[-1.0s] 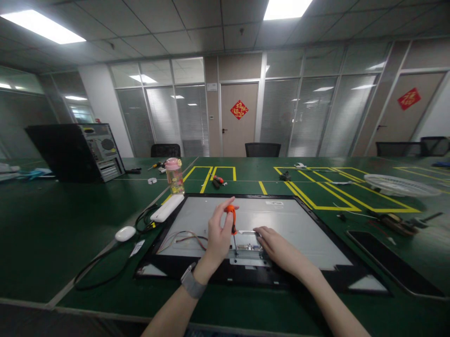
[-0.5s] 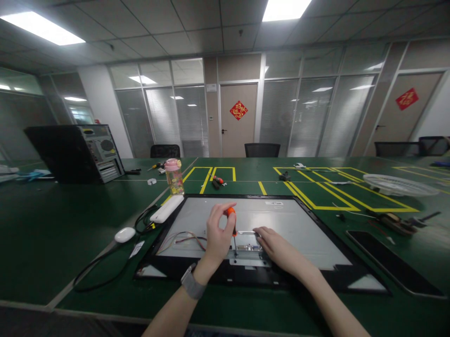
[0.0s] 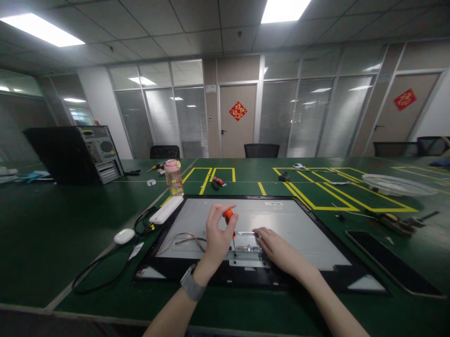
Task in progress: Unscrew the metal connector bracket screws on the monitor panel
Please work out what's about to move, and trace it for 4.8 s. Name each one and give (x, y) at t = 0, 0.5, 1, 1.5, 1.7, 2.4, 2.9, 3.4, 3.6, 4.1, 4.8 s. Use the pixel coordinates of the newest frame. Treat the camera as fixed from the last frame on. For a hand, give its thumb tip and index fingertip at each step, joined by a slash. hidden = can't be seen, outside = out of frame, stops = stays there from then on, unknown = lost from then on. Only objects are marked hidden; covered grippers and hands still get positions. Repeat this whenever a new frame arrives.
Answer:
left hand: (234, 214)/(236, 208) (233, 213)/(235, 205) (232, 212)/(233, 204) (231, 212)/(233, 205) (225, 211)/(233, 204) (231, 212)/(234, 206) (227, 211)/(232, 206) (231, 213)/(234, 205) (228, 213)/(234, 204) (229, 214)/(234, 205) (232, 214)/(236, 206)

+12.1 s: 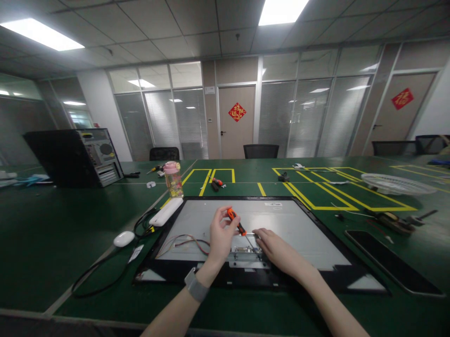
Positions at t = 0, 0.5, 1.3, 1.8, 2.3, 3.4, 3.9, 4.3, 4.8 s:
left hand: (240, 217)/(232, 209) (247, 224)/(243, 212) (245, 224)/(245, 217) (240, 220)/(247, 211) (238, 220)/(245, 211) stops

